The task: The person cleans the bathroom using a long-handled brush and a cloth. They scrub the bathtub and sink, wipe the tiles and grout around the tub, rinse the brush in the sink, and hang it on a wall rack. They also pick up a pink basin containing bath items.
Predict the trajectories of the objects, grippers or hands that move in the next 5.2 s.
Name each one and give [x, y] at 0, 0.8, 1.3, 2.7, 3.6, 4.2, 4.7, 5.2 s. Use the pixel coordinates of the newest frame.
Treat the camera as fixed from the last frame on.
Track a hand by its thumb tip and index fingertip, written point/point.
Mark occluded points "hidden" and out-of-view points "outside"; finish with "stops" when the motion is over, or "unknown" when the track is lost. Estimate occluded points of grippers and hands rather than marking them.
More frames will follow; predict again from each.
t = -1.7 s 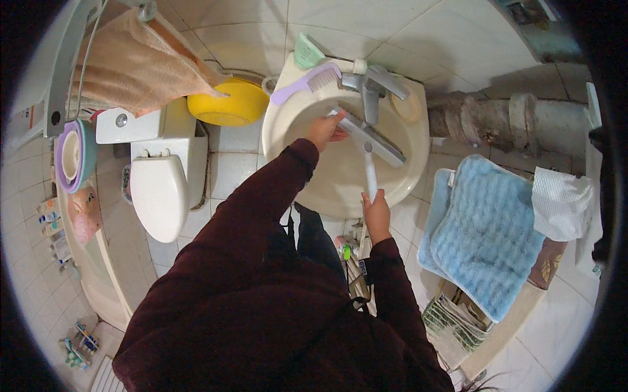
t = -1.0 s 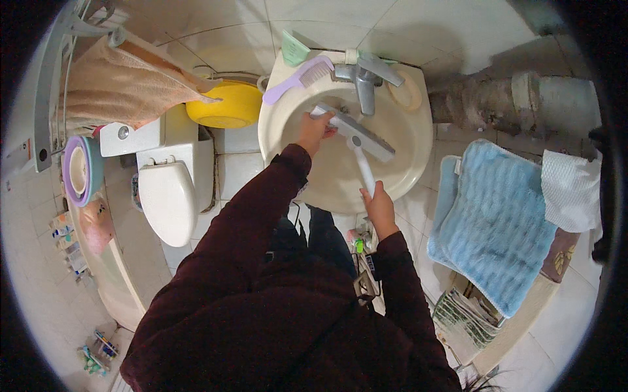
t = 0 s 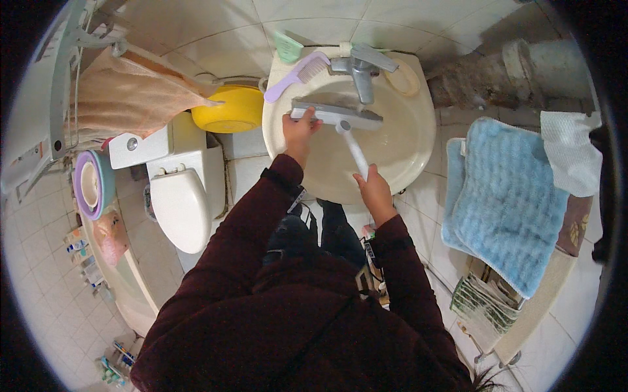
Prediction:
long-handled white scrub brush with gray bristles: [358, 157] [386, 173] [379, 172] [354, 160] [381, 167] [359, 167] [359, 172] [351, 169]
left hand: [312, 109]/[302, 111] [357, 109]/[352, 112] [337, 112]/[333, 113] [308, 127]/[295, 129] [353, 112]/[355, 118] [358, 100]/[364, 98] [321, 113]/[325, 114] [306, 138]/[280, 133]
right hand: [356, 175]/[369, 174] [381, 195]/[392, 195] [377, 194]/[389, 192] [356, 182]/[366, 178] [368, 190]/[375, 196] [358, 193]/[369, 196] [360, 199]/[370, 201] [354, 195]/[363, 198]

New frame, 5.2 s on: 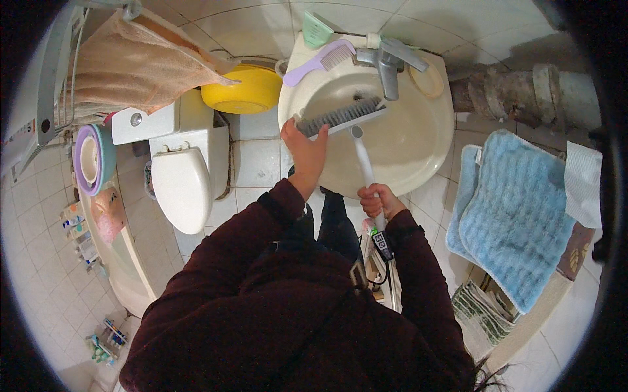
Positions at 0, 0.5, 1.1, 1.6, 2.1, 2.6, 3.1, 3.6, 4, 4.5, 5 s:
long-handled white scrub brush with gray bristles: [366, 164] [372, 175] [396, 172] [398, 178] [397, 171] [385, 161] [395, 162] [386, 167] [392, 171] [386, 168] [389, 175]
left hand: [323, 127]/[296, 119] [328, 109]/[321, 105] [369, 99]/[367, 97] [364, 109]/[365, 110] [360, 107]/[365, 115] [360, 105]/[365, 115] [365, 117]/[370, 114] [388, 148]/[388, 156] [388, 135]/[387, 143] [392, 168]/[386, 170] [396, 171]/[394, 179]
right hand: [366, 190]/[374, 195] [375, 193]/[372, 208] [400, 191]/[395, 209] [403, 198]/[403, 211] [403, 190]/[398, 212] [392, 171]/[392, 194] [401, 177]/[398, 201] [387, 178]/[387, 195] [408, 310]/[408, 309] [385, 329]/[392, 325] [398, 322]/[408, 314]

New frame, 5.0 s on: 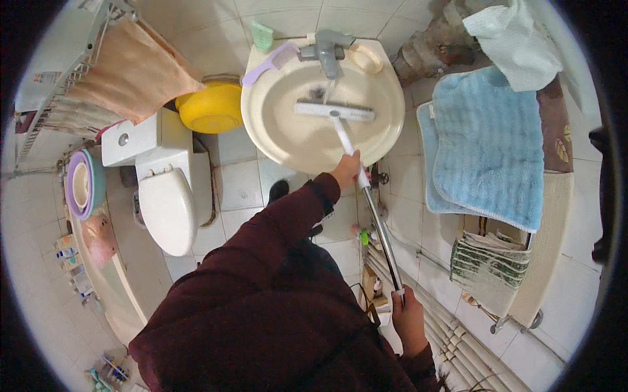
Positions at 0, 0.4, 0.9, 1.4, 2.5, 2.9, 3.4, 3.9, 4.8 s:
long-handled white scrub brush with gray bristles: [349, 149] [344, 144] [334, 139] [332, 145] [334, 155] [335, 155] [336, 159] [337, 159] [340, 153]
left hand: [360, 150]/[360, 160] [357, 151]/[355, 162] [349, 149]/[348, 160] [348, 154]/[350, 165] [341, 86]/[351, 99] [343, 83]/[358, 97] [337, 82]/[352, 91] [352, 106]/[359, 102] [330, 100]/[337, 103]
right hand: [397, 296]/[406, 287] [387, 300]/[396, 294] [365, 308]/[377, 302] [384, 308]/[397, 301] [370, 313]/[384, 304] stops

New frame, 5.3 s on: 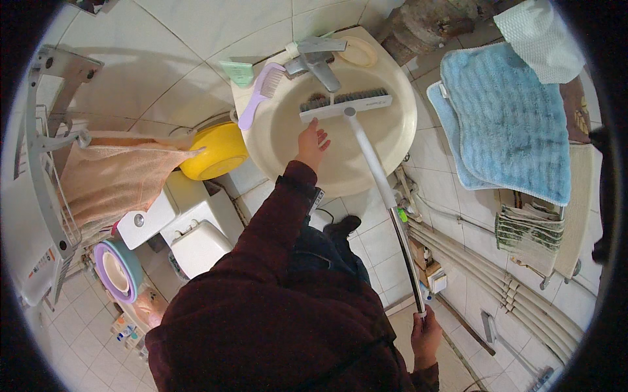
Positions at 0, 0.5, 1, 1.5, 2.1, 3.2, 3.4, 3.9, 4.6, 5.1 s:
long-handled white scrub brush with gray bristles: [370, 155] [373, 163] [373, 170] [370, 175] [379, 182] [384, 157] [386, 159] [383, 172] [379, 180] [379, 187]
left hand: [313, 120]/[318, 127] [319, 109]/[324, 116] [327, 105]/[332, 104] [319, 116]/[324, 113] [329, 104]/[329, 102] [325, 113]/[327, 120] [326, 119]/[329, 122] [317, 103]/[320, 106] [334, 95]/[336, 93] [329, 97]/[330, 99]
right hand: [417, 316]/[425, 306] [422, 330]/[432, 319] [436, 331]/[448, 317] [452, 319]/[462, 304] [459, 327]/[468, 311] [437, 322]/[446, 311] [435, 325]/[444, 315] [435, 333]/[444, 322] [428, 335]/[438, 324] [430, 339]/[440, 329]

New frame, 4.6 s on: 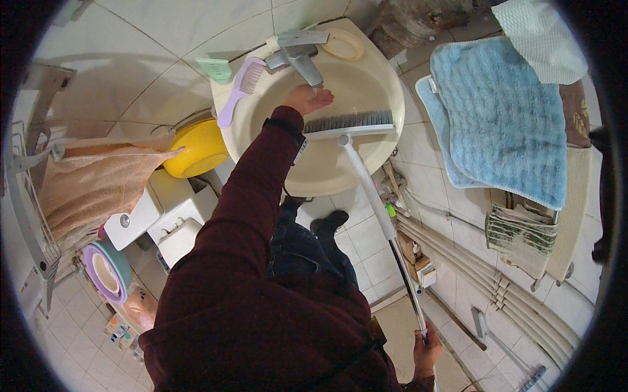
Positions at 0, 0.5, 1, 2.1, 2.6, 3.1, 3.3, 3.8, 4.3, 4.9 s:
long-handled white scrub brush with gray bristles: [365, 176] [365, 183] [364, 167] [348, 150] [354, 145] [350, 175] [352, 186] [353, 175] [369, 163] [372, 152]
left hand: [319, 89]/[321, 87] [313, 91]/[315, 93] [295, 96]/[291, 98] [289, 108]/[290, 113] [294, 85]/[299, 92] [305, 93]/[313, 92] [303, 96]/[310, 95] [303, 104]/[310, 100] [297, 98]/[303, 99] [297, 93]/[303, 98]
right hand: [416, 334]/[426, 323] [419, 339]/[428, 328] [418, 330]/[427, 320] [397, 313]/[403, 303] [395, 321]/[403, 310] [399, 331]/[410, 319] [404, 330]/[414, 317] [413, 317]/[422, 305] [439, 309]/[446, 294] [458, 306]/[464, 290]

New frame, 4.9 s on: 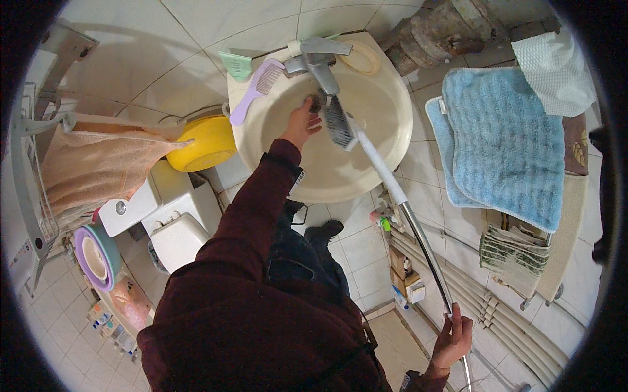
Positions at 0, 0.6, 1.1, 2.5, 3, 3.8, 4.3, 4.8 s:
long-handled white scrub brush with gray bristles: [380, 165] [383, 163] [397, 144] [371, 151] [354, 160] [343, 168] [351, 170] [342, 173]
left hand: [310, 100]/[315, 106] [330, 121]/[329, 116] [331, 114]/[333, 113] [295, 106]/[304, 111] [288, 112]/[290, 116] [315, 93]/[310, 105] [296, 129]/[306, 136] [314, 95]/[324, 97]
right hand: [450, 319]/[457, 304] [469, 293]/[475, 276] [516, 253]/[518, 235] [500, 287]/[505, 270] [407, 315]/[415, 310] [375, 317]/[382, 323] [373, 322]/[379, 328] [377, 329]/[388, 327]

